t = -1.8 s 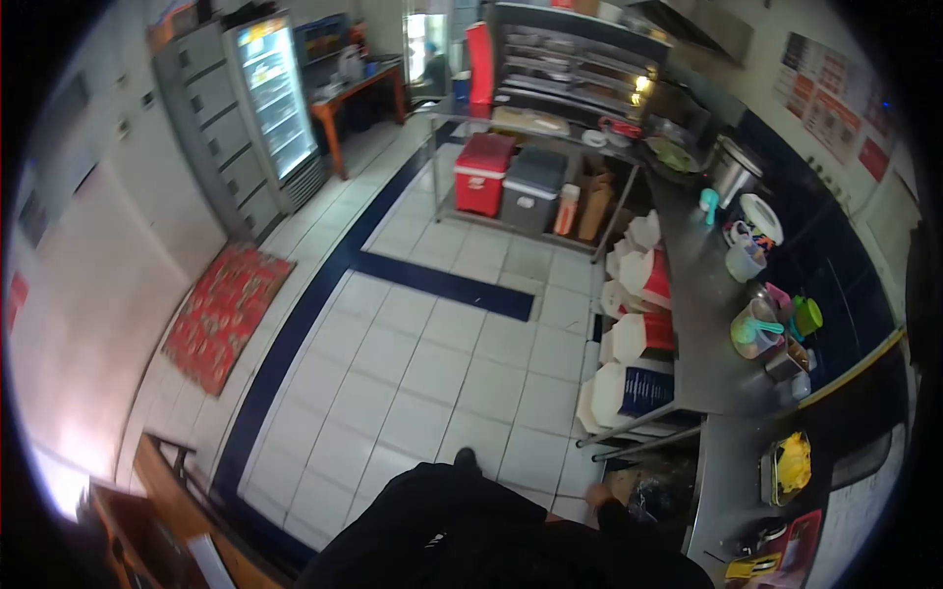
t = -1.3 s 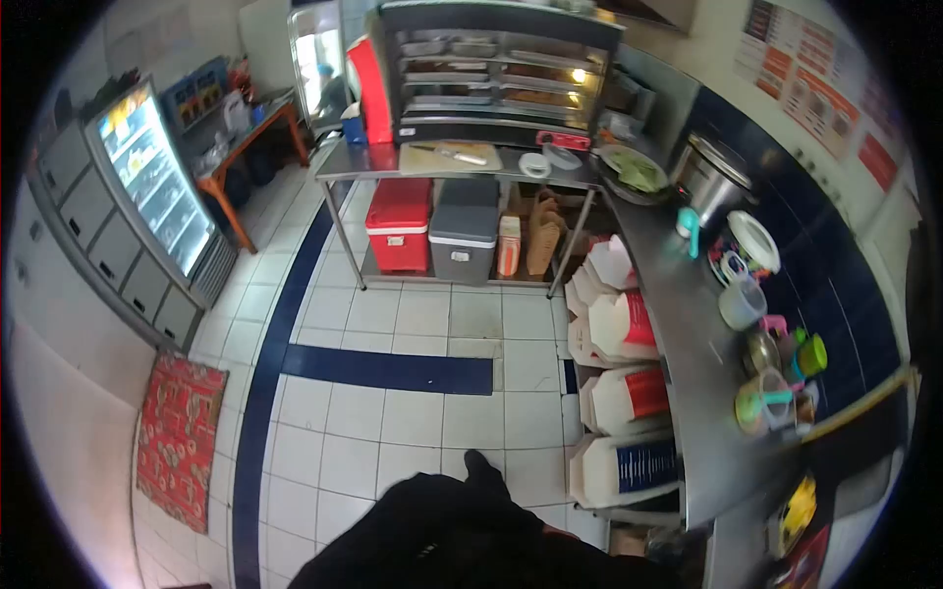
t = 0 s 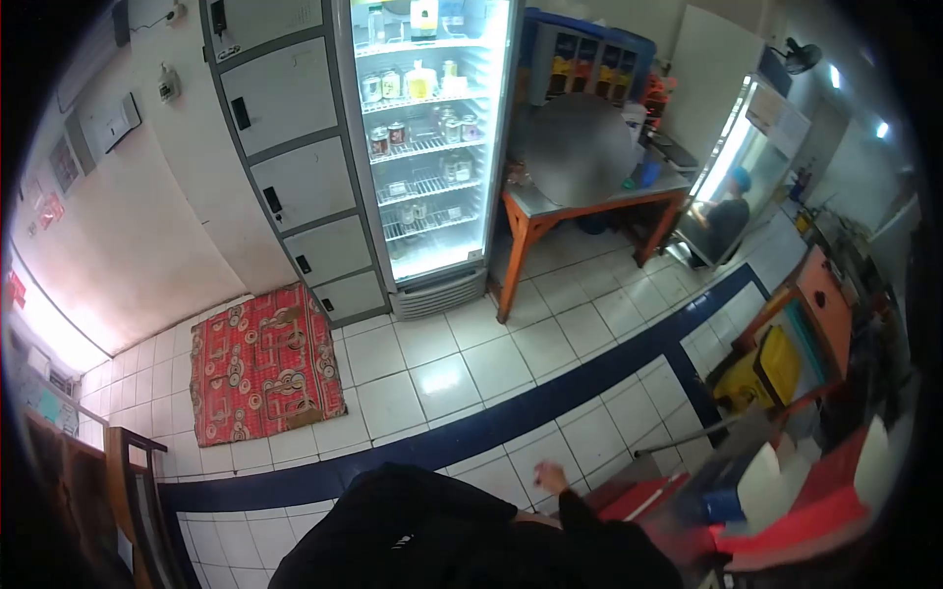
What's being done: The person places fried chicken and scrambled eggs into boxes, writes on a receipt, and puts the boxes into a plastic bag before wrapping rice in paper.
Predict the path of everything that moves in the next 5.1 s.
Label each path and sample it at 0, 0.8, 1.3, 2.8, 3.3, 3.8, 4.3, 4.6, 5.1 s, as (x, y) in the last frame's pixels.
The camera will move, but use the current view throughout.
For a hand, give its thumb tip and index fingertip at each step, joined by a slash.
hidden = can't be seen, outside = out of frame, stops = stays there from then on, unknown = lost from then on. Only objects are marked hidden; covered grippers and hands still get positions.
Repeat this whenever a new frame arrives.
white wrapping paper with red print: hidden hidden (563, 17) (572, 19) (570, 17) (563, 14) (574, 13) outside (644, 184)
left hand: (569, 572)/(573, 580) (510, 246)/(505, 252) (525, 148)/(522, 153) (564, 13)/(563, 10) (565, 11)/(562, 6) (561, 4)/(561, 2) outside (564, 14)/(559, 14) (612, 186)/(616, 169)
right hand: (533, 473)/(532, 472) (596, 17)/(596, 10) (585, 32)/(577, 27) (590, 18)/(584, 18) (574, 12)/(570, 8) (571, 15)/(573, 15) outside (591, 2)/(593, 2) (622, 208)/(622, 196)

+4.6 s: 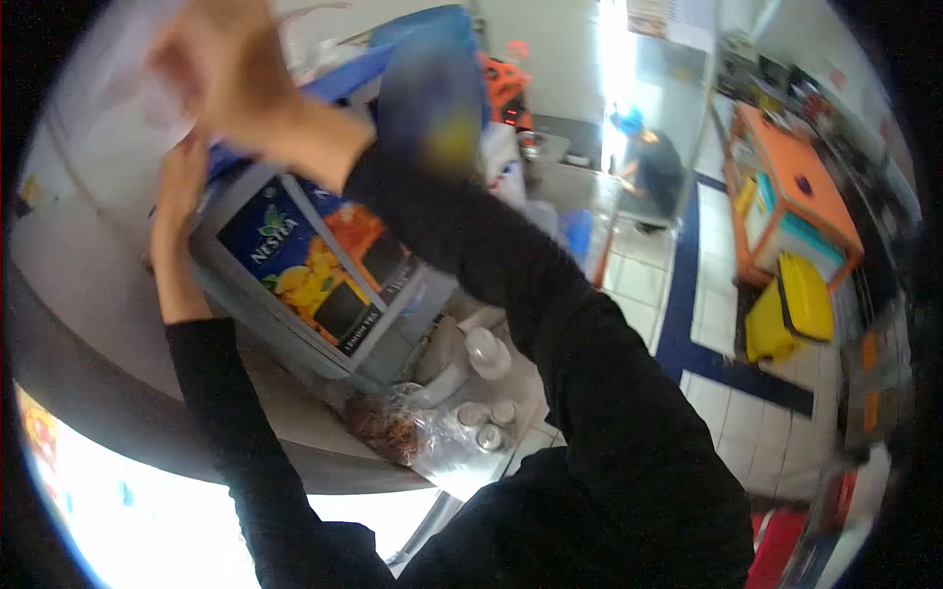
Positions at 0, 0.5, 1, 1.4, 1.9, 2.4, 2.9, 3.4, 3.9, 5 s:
white wrapping paper with red print: (125, 96) (677, 508) hidden hidden hidden hidden hidden hidden hidden hidden
left hand: (210, 136)/(210, 138) (623, 581)/(624, 575) unknown
right hand: (161, 69)/(168, 60) (649, 584)/(647, 585) unknown

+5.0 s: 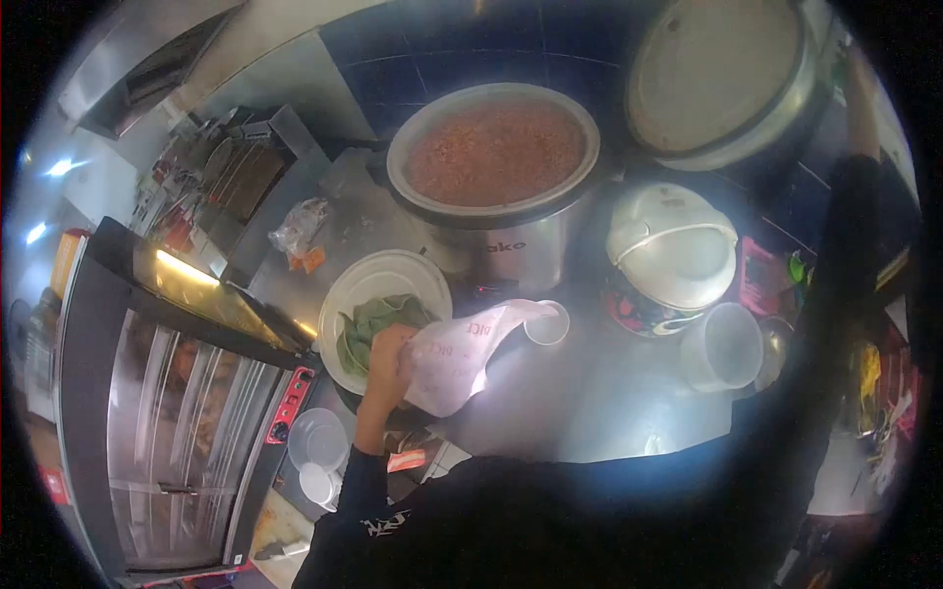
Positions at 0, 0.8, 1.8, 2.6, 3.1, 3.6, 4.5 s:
white wrapping paper with red print: (464, 353) (474, 328) (462, 322) (458, 346) (459, 350) (460, 356) (453, 356)
teal plastic rice scoop: hidden (520, 121) (489, 117) (490, 140) (482, 179) (487, 175) (491, 159)
left hand: (409, 347)/(415, 339) (453, 289)/(454, 279) (439, 300)/(441, 289) (445, 319)/(452, 308) (447, 328)/(452, 310) (445, 333)/(451, 314) (436, 338)/(441, 324)

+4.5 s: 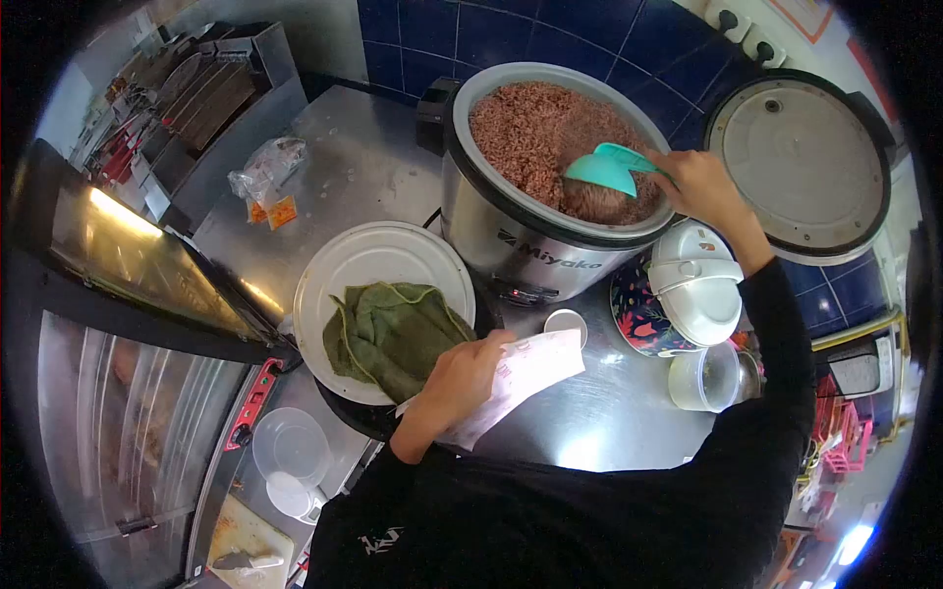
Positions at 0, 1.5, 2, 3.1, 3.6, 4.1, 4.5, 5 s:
white wrapping paper with red print: (508, 380) (597, 412) (600, 422) (550, 425) (550, 425) (550, 425) (549, 425) (538, 443)
teal plastic rice scoop: (609, 169) (700, 356) (628, 416) (610, 427) (623, 394) (568, 330) stops
left hand: (497, 361)/(505, 346) (563, 416)/(566, 377) (575, 435)/(580, 393) (547, 434)/(553, 395) (508, 452)/(521, 428) (508, 472)/(514, 464) (518, 462)/(523, 448) (498, 465)/(503, 462)
right hand: (655, 178)/(648, 156) (716, 384)/(707, 399) (644, 435)/(649, 433) (598, 470)/(619, 452) (621, 424)/(626, 412) (598, 380)/(612, 367) (582, 468)/(589, 459) (593, 474)/(590, 473)

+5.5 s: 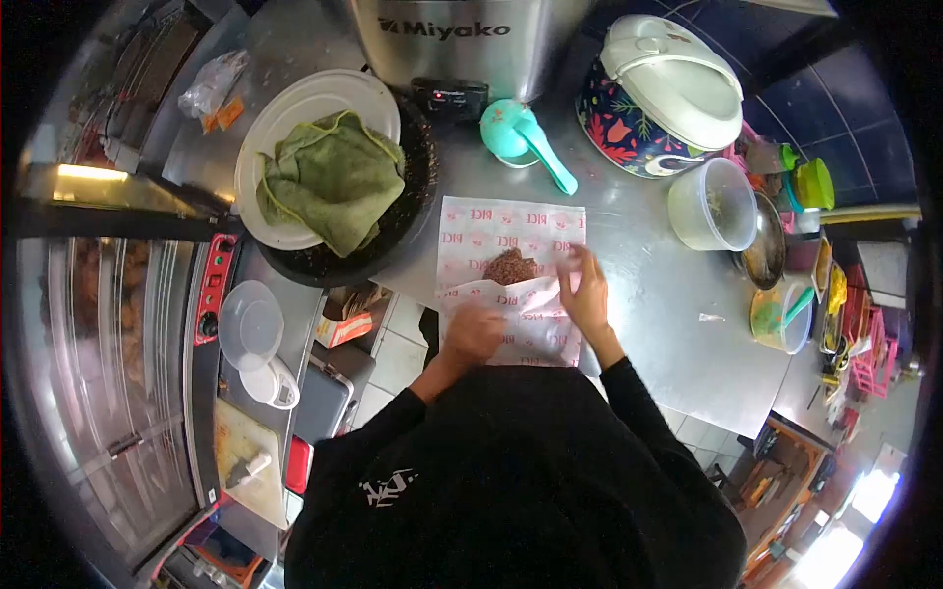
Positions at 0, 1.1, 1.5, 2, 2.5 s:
left hand: (493, 319)/(494, 311) (509, 313)/(517, 296) (428, 284)/(428, 275) (504, 301)/(508, 292) (504, 299)/(507, 290)
right hand: (561, 263)/(570, 245) (532, 303)/(519, 293) (532, 308)/(521, 300) (570, 273)/(568, 250) (599, 257)/(592, 251)

